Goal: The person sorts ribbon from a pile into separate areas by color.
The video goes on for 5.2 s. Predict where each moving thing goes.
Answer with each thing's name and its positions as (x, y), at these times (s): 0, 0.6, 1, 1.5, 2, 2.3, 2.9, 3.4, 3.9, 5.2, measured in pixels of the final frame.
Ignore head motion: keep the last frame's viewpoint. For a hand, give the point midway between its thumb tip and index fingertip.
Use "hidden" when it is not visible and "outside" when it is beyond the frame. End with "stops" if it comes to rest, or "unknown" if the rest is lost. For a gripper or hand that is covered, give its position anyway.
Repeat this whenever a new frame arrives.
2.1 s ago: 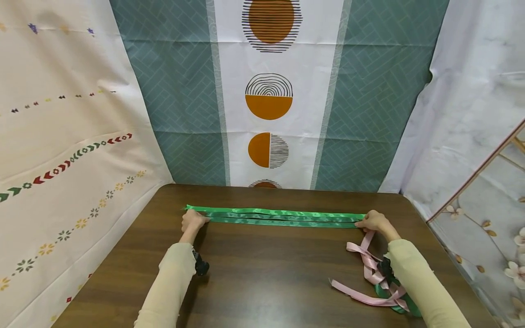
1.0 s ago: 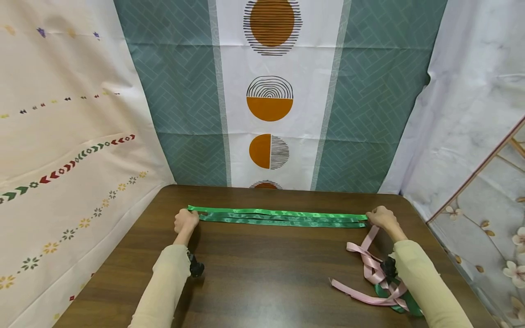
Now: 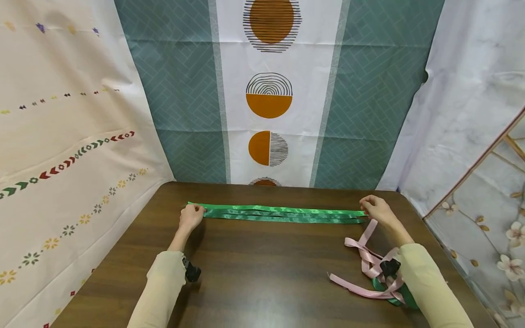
left hand: (200, 209) (206, 204) (215, 203) (225, 206) (224, 207) (224, 208) (227, 213) (232, 216) (241, 221) (277, 236)
right hand: (359, 203) (354, 203) (357, 203) (356, 207) (352, 205) (349, 206) (345, 208) (346, 212) (351, 217) (360, 242)

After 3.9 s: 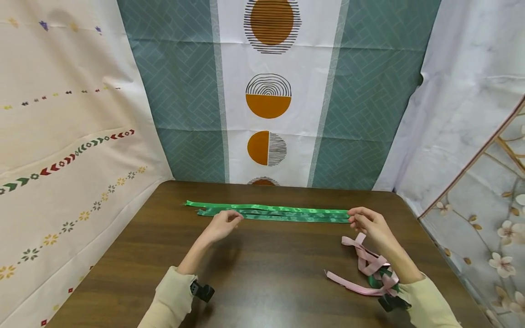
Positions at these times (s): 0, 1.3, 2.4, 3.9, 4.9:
dark green satin ribbon: (384, 278) (384, 278) (402, 286) (370, 264) (372, 224)
pink satin ribbon: (374, 292) (374, 292) (374, 292) (381, 307) (362, 303)
left hand: (240, 219) (276, 234) (318, 259) (363, 244) (331, 225)
right hand: (348, 215) (357, 240) (376, 276) (365, 259) (393, 230)

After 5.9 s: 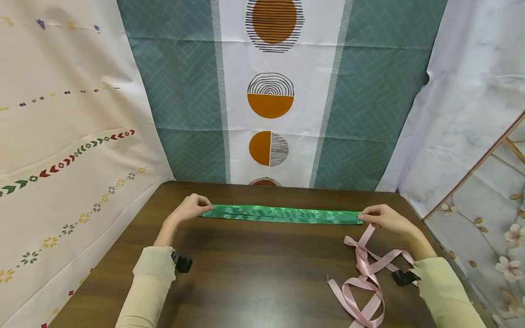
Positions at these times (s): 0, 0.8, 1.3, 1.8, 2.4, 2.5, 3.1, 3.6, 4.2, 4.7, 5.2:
dark green satin ribbon: (283, 212) (278, 228) (283, 224) stops
left hand: (211, 209) (195, 226) (200, 223) (196, 221) (193, 215) (193, 215) (194, 210) (198, 210) (203, 209) (213, 210) (216, 213)
right hand: (358, 219) (353, 233) (364, 229) (371, 225) (373, 222) (373, 221) (368, 206) (362, 206) (360, 206) (358, 210) (355, 214)

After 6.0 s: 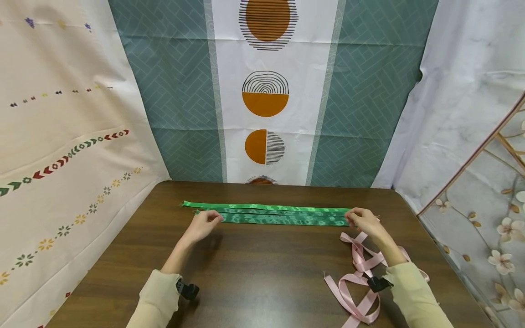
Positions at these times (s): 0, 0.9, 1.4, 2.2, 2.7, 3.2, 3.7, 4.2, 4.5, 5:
pink satin ribbon: (358, 252) (358, 252) (358, 252) (358, 252) (358, 254) (357, 252) (351, 246) (331, 241) (323, 228) (297, 203)
pink satin ribbon: (363, 302) (363, 302) (363, 302) (363, 302) (363, 302) (363, 302) (362, 297) (350, 287) (351, 288) (332, 288)
left hand: (219, 220) (224, 224) (227, 228) (242, 239) (254, 246) (267, 249) (290, 235) (327, 228) (320, 233) (277, 211)
right hand: (344, 217) (339, 221) (344, 215) (355, 228) (349, 242) (347, 241) (342, 233) (328, 228) (336, 219) (363, 196)

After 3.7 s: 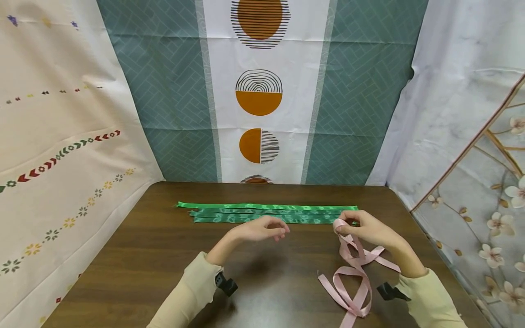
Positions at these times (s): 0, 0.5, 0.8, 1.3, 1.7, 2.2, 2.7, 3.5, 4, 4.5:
pink satin ribbon: (346, 244) (326, 239) (318, 227) (291, 202) (273, 187) (272, 192) (273, 208) (266, 230) stops
pink satin ribbon: (358, 294) (346, 285) (347, 286) (328, 286) (313, 285) stops
left hand: (285, 234) (322, 226) (315, 231) (271, 210) (215, 196) (195, 200) (191, 222) (172, 233) (164, 231) (158, 226)
right hand: (337, 231) (323, 226) (330, 217) (357, 194) (385, 184) (384, 188) (395, 190) (379, 220) (378, 230) (384, 235)

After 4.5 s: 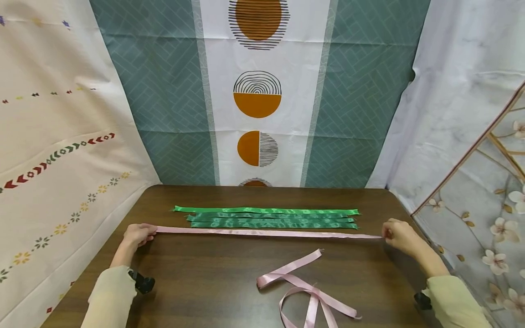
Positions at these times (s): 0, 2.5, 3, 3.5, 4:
right hand: (385, 239) (381, 223) (374, 222) (366, 222) (358, 225)

